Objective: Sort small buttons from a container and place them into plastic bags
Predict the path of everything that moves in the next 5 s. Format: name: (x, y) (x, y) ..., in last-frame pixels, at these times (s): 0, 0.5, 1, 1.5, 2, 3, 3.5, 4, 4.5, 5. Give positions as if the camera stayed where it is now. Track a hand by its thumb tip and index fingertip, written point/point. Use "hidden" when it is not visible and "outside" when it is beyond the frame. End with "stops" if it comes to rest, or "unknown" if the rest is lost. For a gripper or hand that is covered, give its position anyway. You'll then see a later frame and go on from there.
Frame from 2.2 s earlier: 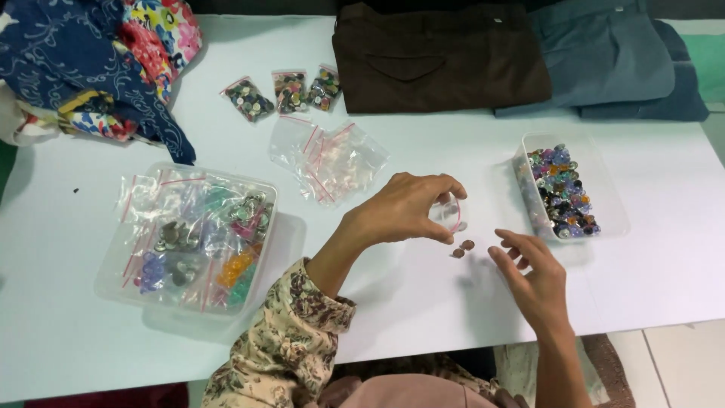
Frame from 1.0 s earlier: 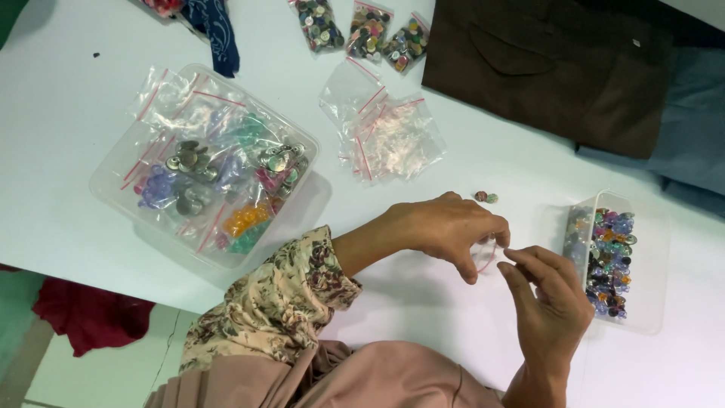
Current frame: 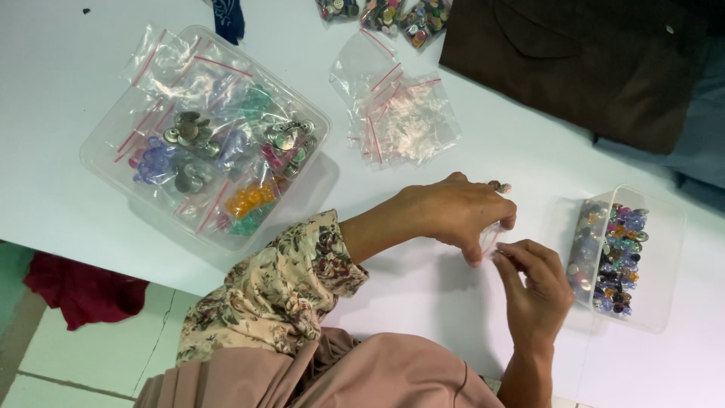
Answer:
small clear zip bag with red seal: (488, 238) (499, 246) (498, 225) (494, 225) (491, 216) (492, 214) (495, 212) (495, 216) (503, 209) (515, 227)
brown metal shank button: (498, 240) (498, 240) (500, 240) (530, 239) hidden hidden hidden hidden hidden hidden
brown metal shank button: (505, 188) (505, 188) hidden hidden hidden (526, 218) hidden hidden hidden hidden
brown metal shank button: (494, 185) (494, 185) hidden hidden hidden hidden hidden (517, 197) hidden hidden
left hand: (473, 266)/(500, 229) (483, 270)/(516, 242) (478, 252)/(514, 217) (481, 250)/(509, 217) (479, 241)/(509, 207) (473, 241)/(504, 203) (477, 240)/(506, 202) (482, 243)/(510, 206) (496, 238)/(516, 196) (543, 243)/(534, 204)
right hand: (496, 256)/(504, 246) (517, 256)/(527, 247) (494, 234)/(499, 231) (531, 240)/(540, 234) (525, 213)/(529, 201) (529, 220)/(537, 212) (521, 195)/(530, 180) (512, 197)/(506, 192) (537, 224)/(542, 212) (519, 228)/(524, 213)

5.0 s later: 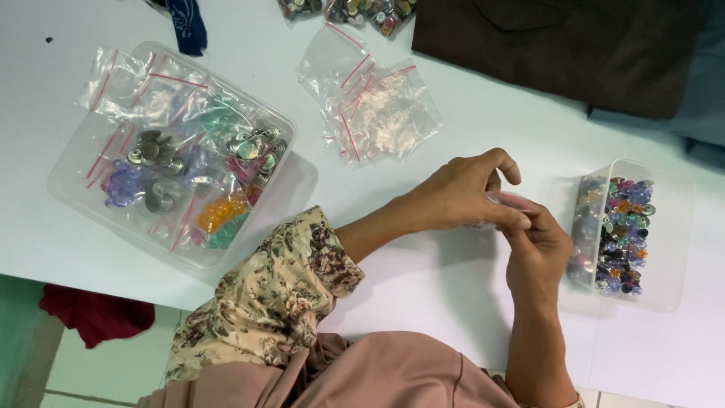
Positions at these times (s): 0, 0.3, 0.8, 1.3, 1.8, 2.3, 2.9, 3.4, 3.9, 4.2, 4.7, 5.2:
left hand: (522, 226)/(513, 185) (507, 207)/(504, 197) (486, 228)/(484, 219) (485, 216)/(483, 209) (485, 224)/(479, 220) (484, 220)/(479, 218) (481, 212)/(481, 214) (485, 220)/(479, 219) (484, 227)/(477, 226) (488, 217)/(487, 207) stops
right hand: (501, 211)/(506, 195) (523, 216)/(515, 212) (519, 210)/(512, 214) (499, 213)/(495, 221) (515, 211)/(516, 211) (486, 218)/(493, 211) (525, 213)/(527, 209) (499, 214)/(503, 211) (515, 215)/(520, 214) (500, 218)/(507, 215) (512, 216)/(517, 216) (519, 220)/(523, 214)

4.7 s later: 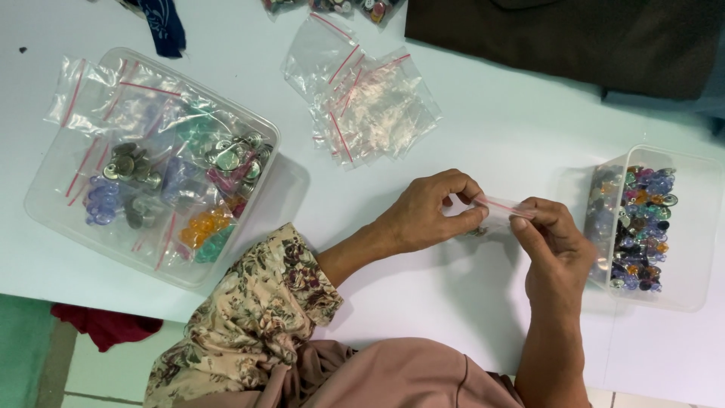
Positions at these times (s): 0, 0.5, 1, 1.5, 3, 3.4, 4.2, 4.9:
small clear zip bag with red seal: (495, 215) (498, 215) (494, 217) (500, 222) (469, 225) (253, 193) (170, 163) (170, 163)
left hand: (481, 214)/(479, 207) (484, 216)/(482, 212) (488, 216)/(489, 210) (490, 223)/(488, 218) (442, 249)/(438, 245) (133, 227)/(120, 223) (66, 193)/(37, 184) (548, 323)/(567, 309)
right hand: (511, 217)/(516, 216) (518, 221)/(522, 215) (492, 224)/(499, 219) (515, 220)/(516, 217) (447, 247)/(445, 233) (250, 227)/(251, 210) (242, 169)/(237, 126) (651, 258)/(668, 234)

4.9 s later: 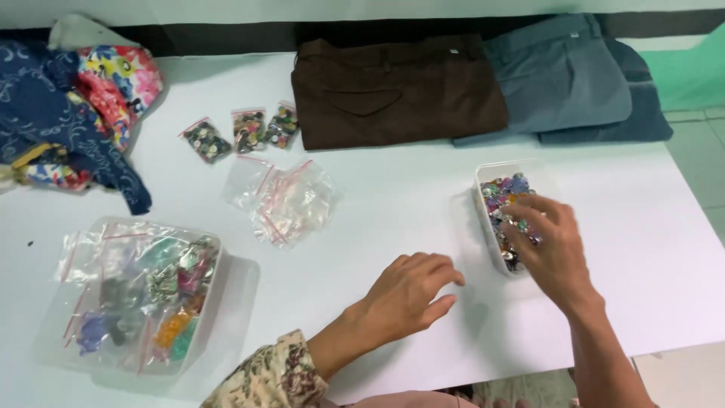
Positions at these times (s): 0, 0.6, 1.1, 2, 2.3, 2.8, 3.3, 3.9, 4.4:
dark brown round button: hidden hidden hidden hidden hidden hidden (519, 250) (395, 253) (406, 253)
dark brown round button: hidden hidden hidden hidden hidden hidden (530, 258) (407, 253) (417, 252)
left hand: (451, 300)/(459, 284) (499, 275)/(511, 261) (520, 285)/(524, 278) (516, 245)/(518, 253) (531, 262)/(519, 253) (530, 254)/(523, 249) (519, 247)/(515, 241) (389, 255)/(386, 251) (405, 248)/(403, 240)
right hand: (506, 229)/(505, 210) (573, 252)/(576, 226) (572, 281)/(577, 263) (544, 277)/(546, 266) (554, 260)/(554, 256) (550, 265)/(544, 261) (540, 260)/(545, 253) (413, 252)/(415, 249) (425, 252)/(425, 248)

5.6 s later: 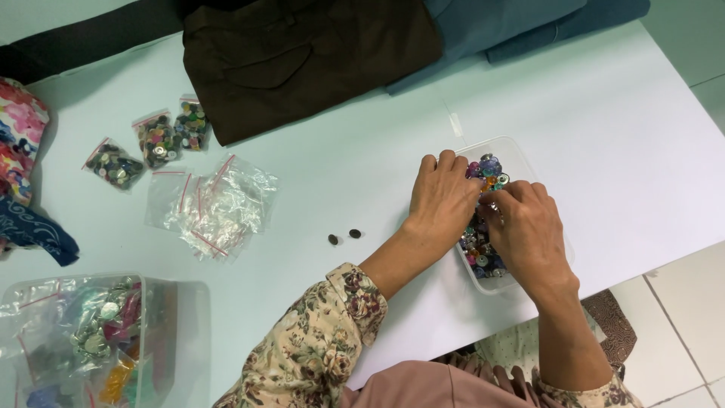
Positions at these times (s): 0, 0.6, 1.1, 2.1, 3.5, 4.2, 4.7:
dark brown round button: hidden hidden (416, 233) (342, 258) stops
dark brown round button: hidden (483, 205) (444, 239) (355, 254) stops
left hand: (468, 193)/(463, 195) (472, 199)/(469, 193) (405, 235)/(403, 235) (331, 265)/(329, 261) (467, 224)/(469, 236) (463, 234)/(466, 228) (444, 265)/(437, 251)
right hand: (487, 211)/(487, 205) (488, 208)/(486, 206) (449, 246)/(444, 230) (355, 264)/(336, 242) (491, 236)/(490, 220) (486, 237)/(485, 227) (465, 239)/(468, 224)

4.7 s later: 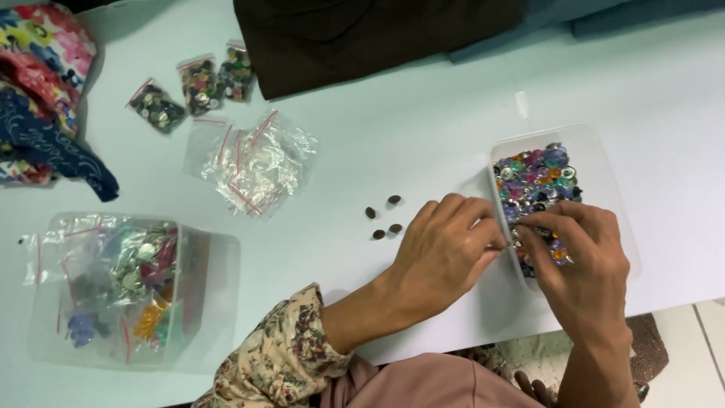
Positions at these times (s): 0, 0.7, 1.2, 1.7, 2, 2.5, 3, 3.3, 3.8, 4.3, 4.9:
dark brown round button: (504, 246) (386, 262) (388, 263) (385, 266) (383, 264) stops
dark brown round button: (518, 227) (398, 260) (395, 258) stops
dark brown round button: hidden hidden hidden hidden hidden hidden hidden hidden (507, 244) (383, 285) (380, 279)
dark brown round button: hidden hidden hidden hidden hidden hidden hidden hidden (522, 245) (404, 282) (395, 279)
left hand: (496, 256)/(494, 240) (367, 263)/(366, 264) (375, 271)/(366, 263) (376, 272)/(364, 259) (367, 257)/(355, 259) (426, 261)/(416, 263) (524, 230)/(525, 230) (530, 223)/(524, 230) (505, 248)/(498, 241) (385, 286)/(373, 294) (393, 288)/(376, 289)
right hand: (523, 231)/(531, 216) (402, 264)/(401, 250) (398, 260)/(396, 248) (396, 259)/(393, 247) (400, 259)/(396, 246) (460, 318)/(448, 305) (536, 260)/(543, 240) (536, 249)/(549, 241) (521, 257)/(533, 243) (408, 290)/(409, 276) (402, 286)/(403, 276)

